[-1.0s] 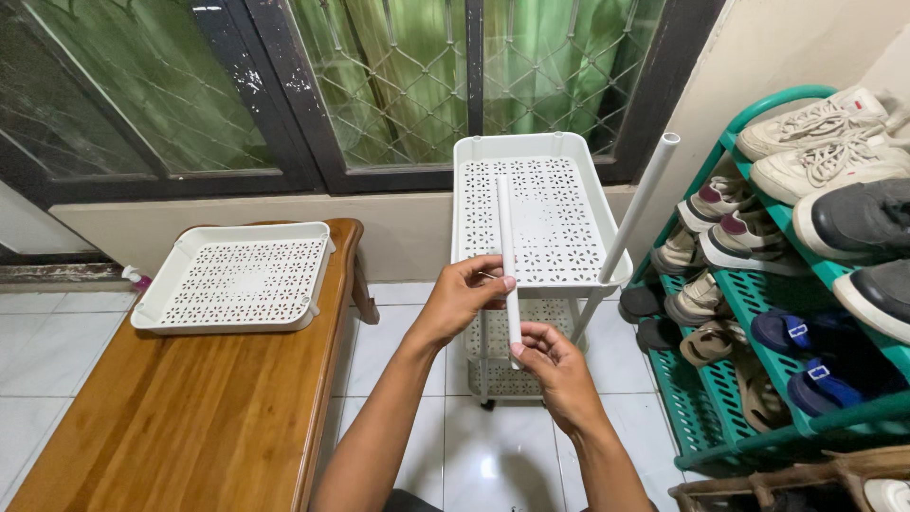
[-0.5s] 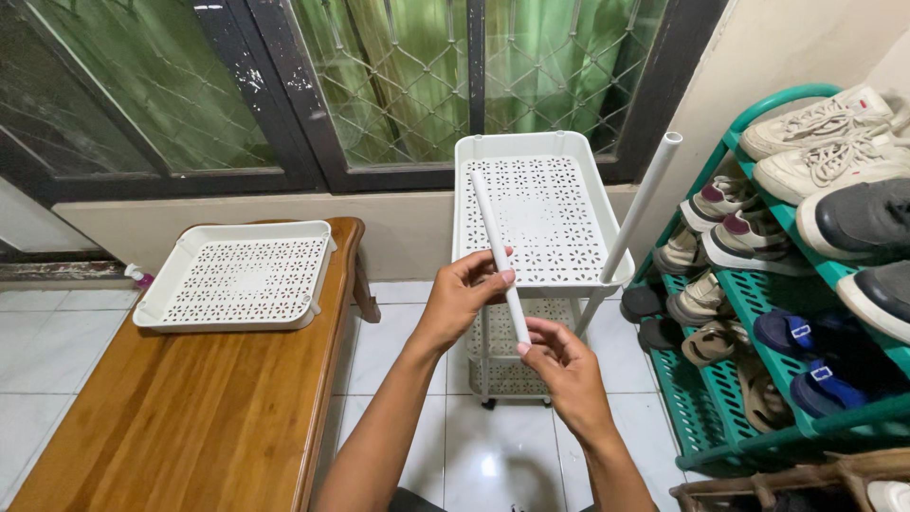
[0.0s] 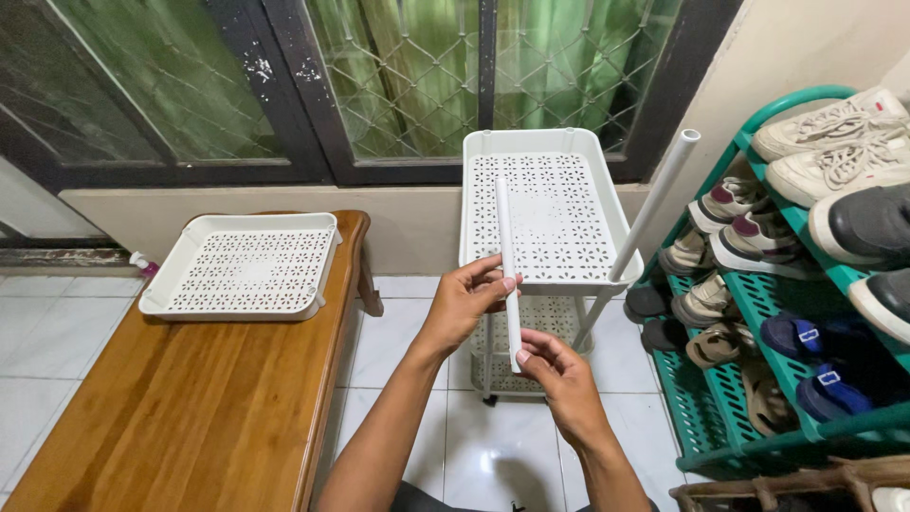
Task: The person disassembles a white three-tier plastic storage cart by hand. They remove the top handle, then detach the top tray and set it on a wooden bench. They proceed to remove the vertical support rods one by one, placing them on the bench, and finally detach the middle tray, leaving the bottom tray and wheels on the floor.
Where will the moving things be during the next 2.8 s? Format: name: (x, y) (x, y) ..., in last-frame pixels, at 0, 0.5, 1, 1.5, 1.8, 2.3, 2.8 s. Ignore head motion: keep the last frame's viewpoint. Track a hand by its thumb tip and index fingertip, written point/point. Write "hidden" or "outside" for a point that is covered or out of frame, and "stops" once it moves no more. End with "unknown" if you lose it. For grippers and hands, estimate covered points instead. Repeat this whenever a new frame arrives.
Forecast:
white plastic support rod: (509, 273) (350, 294) (155, 427) outside outside stops
left hand: (510, 281)/(513, 257) (351, 303)/(351, 280) (161, 427)/(150, 412) outside outside outside outside
right hand: (522, 353)/(516, 335) (389, 364)/(383, 349) (222, 463)/(214, 454) outside outside outside (184, 509)/(176, 500)

